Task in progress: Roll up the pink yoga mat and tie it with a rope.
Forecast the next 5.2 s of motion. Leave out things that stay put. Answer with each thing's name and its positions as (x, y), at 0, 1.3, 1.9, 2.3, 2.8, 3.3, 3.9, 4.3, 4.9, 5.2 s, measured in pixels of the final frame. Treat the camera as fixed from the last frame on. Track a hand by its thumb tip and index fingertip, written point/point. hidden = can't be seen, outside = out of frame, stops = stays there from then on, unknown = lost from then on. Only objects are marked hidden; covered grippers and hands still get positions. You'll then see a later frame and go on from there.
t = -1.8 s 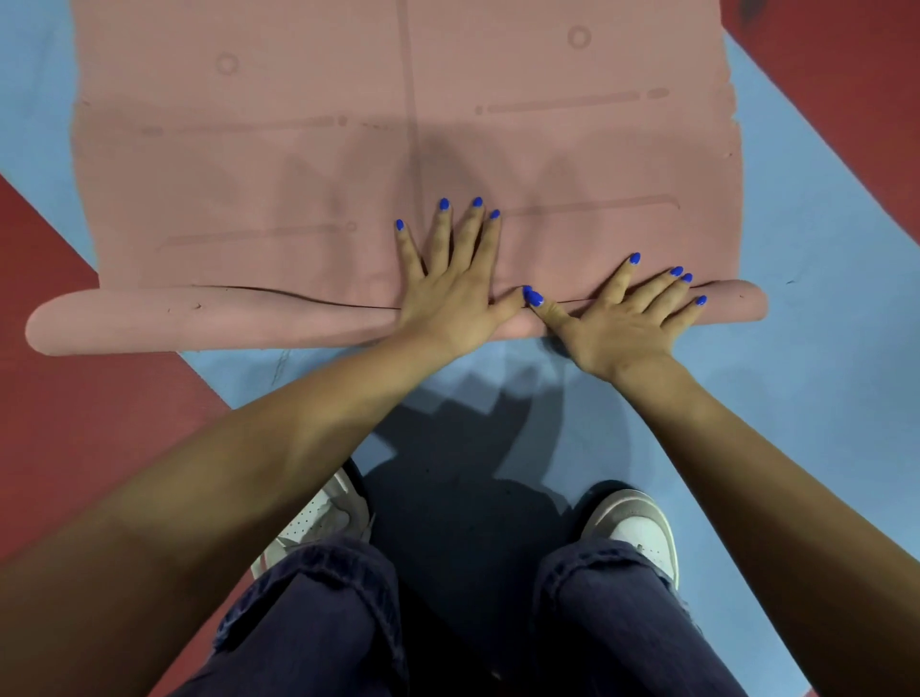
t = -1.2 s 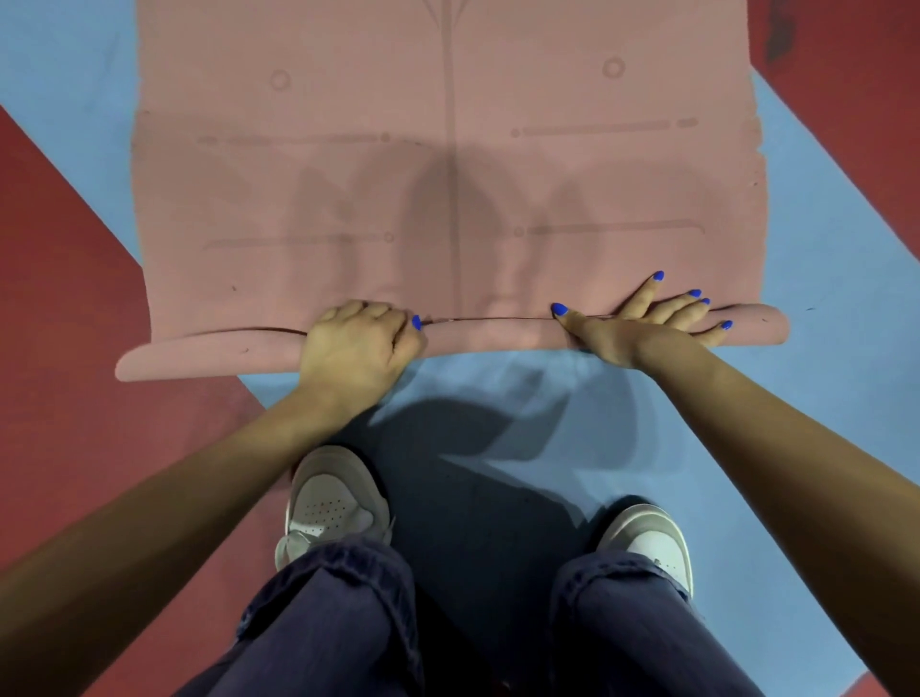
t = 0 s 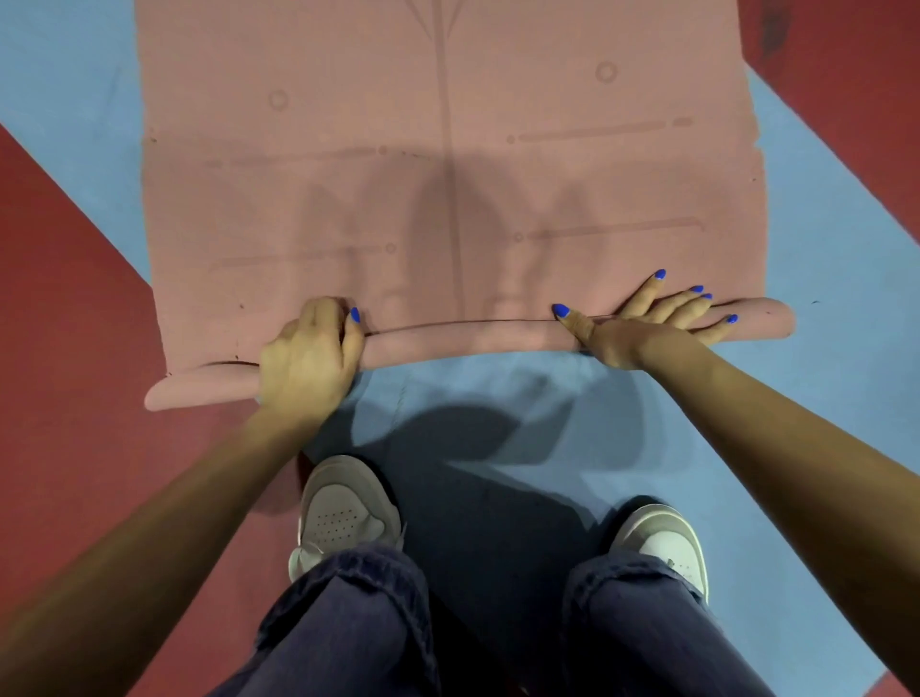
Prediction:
pink yoga mat: (457, 187) (454, 203) (458, 195) (459, 171) (459, 136) (458, 117) (453, 96) (453, 86) (449, 42) outside
left hand: (347, 315)/(330, 324) (309, 300)/(296, 290) (338, 335)/(336, 315) (334, 306)/(318, 302) (358, 269)/(314, 271) (367, 304)/(341, 277) (348, 269)/(332, 260) (370, 251)/(334, 207) (361, 204)/(342, 190) (359, 225)/(338, 200)
right hand: (550, 309)/(660, 277) (564, 303)/(660, 272) (584, 273)/(640, 227) (583, 213)/(630, 163) (585, 188)/(606, 193) (581, 210)/(590, 248) (569, 238)/(581, 240) (556, 191)/(578, 144) (573, 138)/(560, 88) (547, 128)/(561, 153)

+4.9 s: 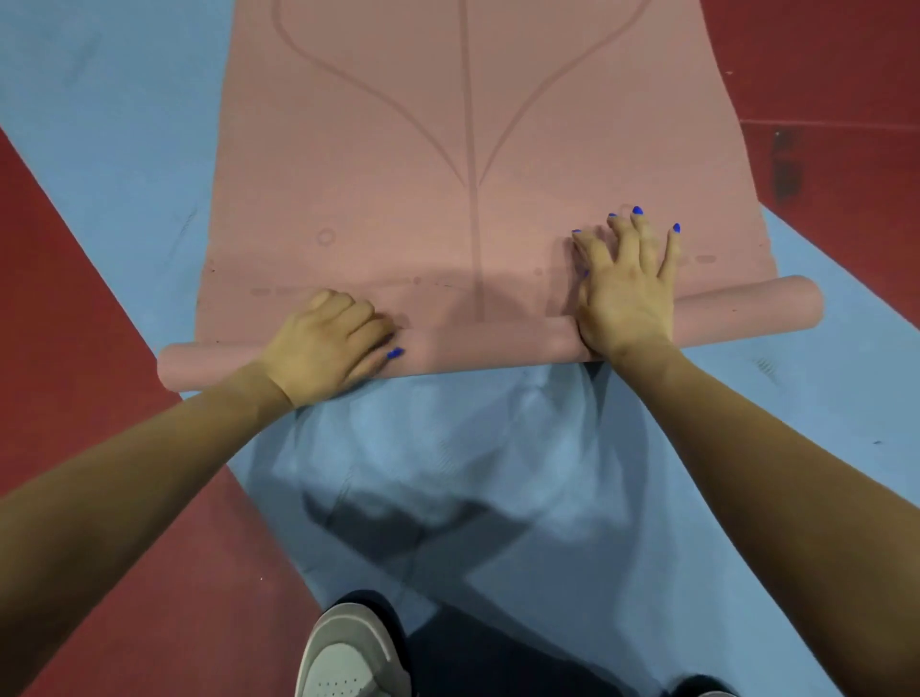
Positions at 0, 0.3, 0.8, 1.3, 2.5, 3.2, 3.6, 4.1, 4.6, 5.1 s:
pink yoga mat: (482, 198) (482, 155) (482, 130) (471, 114) (468, 101) (469, 41) (472, 57) (479, 178) (503, 317) (500, 301)
left hand: (393, 334)/(376, 319) (390, 355)/(372, 327) (386, 340)/(380, 312) (380, 321)/(366, 297) (419, 239)/(395, 214) (458, 268)/(455, 209) (461, 274)/(447, 228) (458, 417)/(458, 356) (483, 551)/(475, 486) (488, 532)/(485, 440)
right hand: (598, 274)/(584, 230) (573, 268)/(587, 289) (594, 326)/(594, 308) (588, 299)/(594, 304) (509, 297)/(540, 248) (510, 268)/(525, 219) (515, 272)/(531, 235) (526, 418)/(560, 382) (557, 556)/(576, 484) (582, 457)/(600, 466)

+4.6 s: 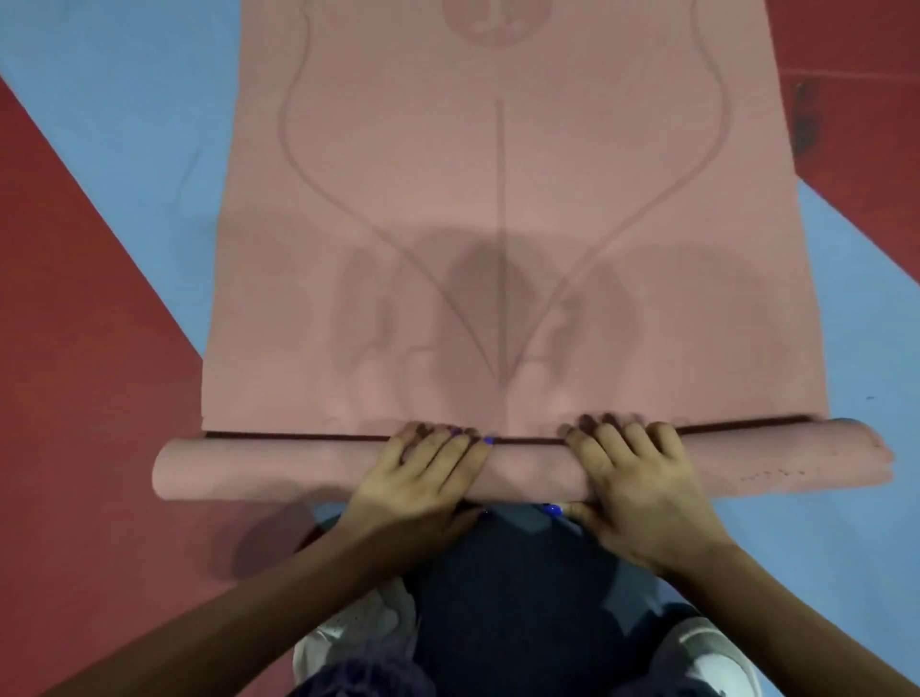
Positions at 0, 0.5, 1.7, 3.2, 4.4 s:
pink yoga mat: (510, 266) (509, 248) (525, 216) (510, 95) (506, 41)
left hand: (485, 489)/(479, 429) (490, 473)/(490, 386) (515, 389)/(475, 340) (462, 339)/(420, 257) (426, 278)/(334, 202)
right hand: (555, 495)/(576, 431) (584, 402)/(600, 411) (579, 277)/(592, 292) (580, 224)/(592, 237) (547, 250)/(562, 165)

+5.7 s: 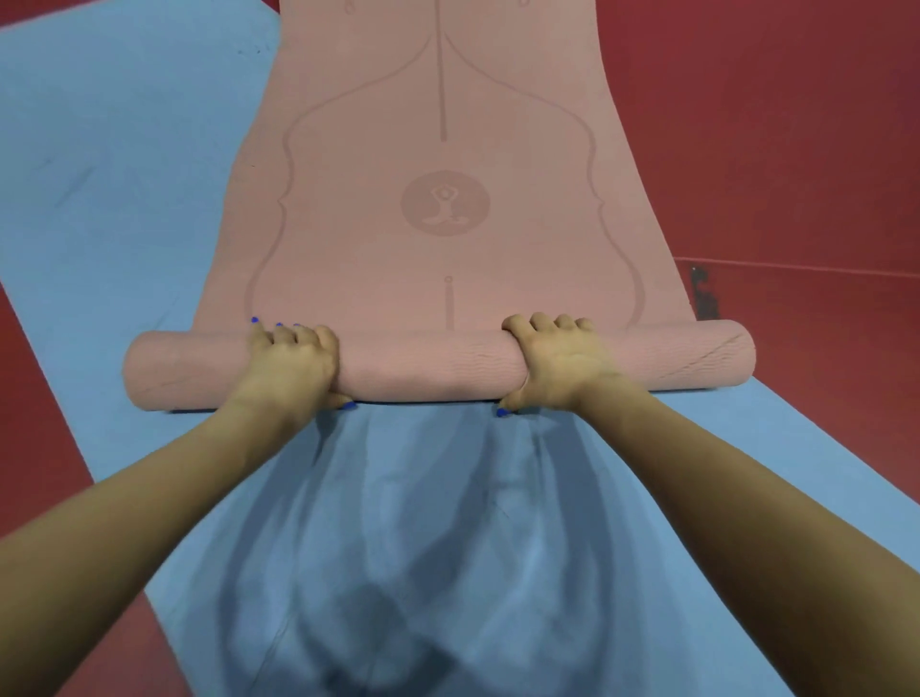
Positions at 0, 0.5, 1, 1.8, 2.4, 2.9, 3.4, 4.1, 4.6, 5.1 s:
pink yoga mat: (443, 227) (455, 247) (489, 388) (492, 370) (489, 333) (487, 306) (488, 281) (488, 262) (487, 239) (489, 206)
left hand: (346, 400)/(302, 333) (354, 431)/(320, 384) (351, 683)/(314, 596) (393, 606)/(368, 508) (396, 509)/(382, 443) (392, 415)/(368, 406) (387, 527)/(348, 450) (402, 487)/(354, 402) (420, 438)/(360, 340) (395, 388)/(413, 280)
right hand: (498, 409)/(508, 331) (513, 441)/(514, 381) outside/(546, 558) (542, 590)/(548, 512) (561, 414)/(590, 438) (563, 432)/(579, 453) (567, 366)/(577, 377) (577, 378)/(578, 395) (542, 435)/(561, 360) (543, 389)/(544, 286)

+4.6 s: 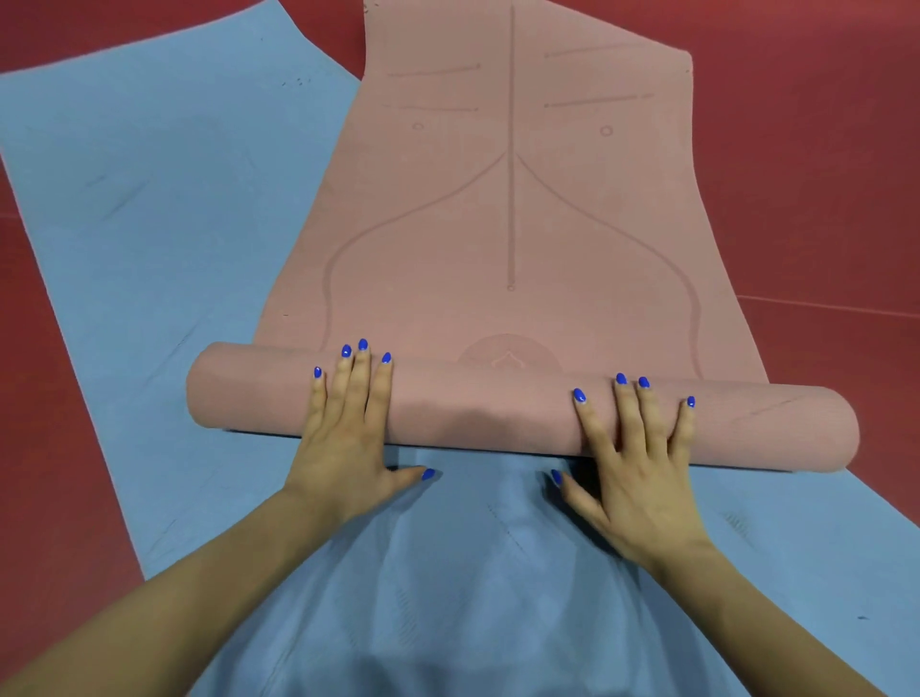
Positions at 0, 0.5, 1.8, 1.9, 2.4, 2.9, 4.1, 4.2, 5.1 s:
pink yoga mat: (512, 266) (515, 234) (527, 427) (525, 419) (518, 405) (538, 371) (545, 327) (544, 327) (552, 275)
left hand: (436, 461)/(381, 359) (412, 409)/(436, 303) (346, 694)/(419, 563) outside/(425, 567) outside/(413, 558) (359, 639)/(390, 512) (477, 570)/(419, 477) (479, 563)/(422, 473) (448, 496)/(437, 387)
right hand: (560, 465)/(582, 389) (561, 418)/(566, 314) outside/(575, 586) outside/(572, 571) outside/(613, 578) (590, 656)/(586, 529) (612, 511)/(603, 508) (606, 542)/(596, 510) (534, 470)/(558, 347)

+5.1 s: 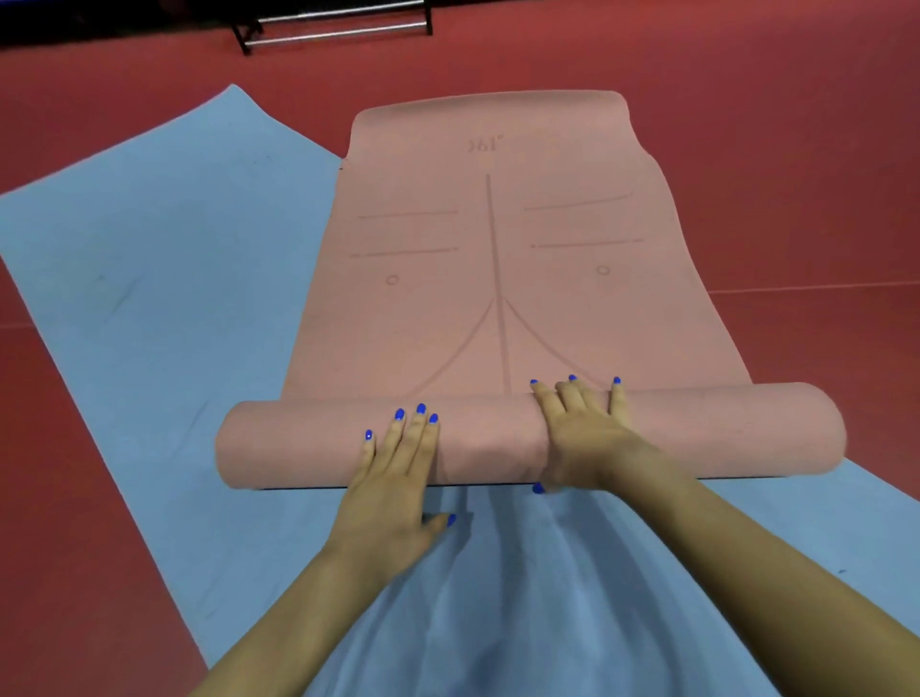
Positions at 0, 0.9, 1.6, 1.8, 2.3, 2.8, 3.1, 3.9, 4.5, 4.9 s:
pink yoga mat: (515, 309) (500, 302) (521, 437) (524, 455) (525, 444) (525, 414) (526, 385) (518, 351) (505, 332) (507, 335)
left hand: (454, 519)/(431, 423) (408, 463)/(410, 383) outside/(408, 599) outside/(421, 606) outside/(435, 597) (430, 576)/(418, 515) (446, 547)/(448, 501) (458, 549)/(435, 434) (459, 466)/(447, 352) (459, 456)/(456, 371)
right hand: (528, 483)/(532, 370) (542, 439)/(516, 352) outside/(569, 584) outside/(534, 563) outside/(571, 583) (567, 689)/(541, 543) (542, 569)/(520, 452) (568, 475)/(572, 415) (558, 480)/(537, 347) (568, 464)/(543, 369)

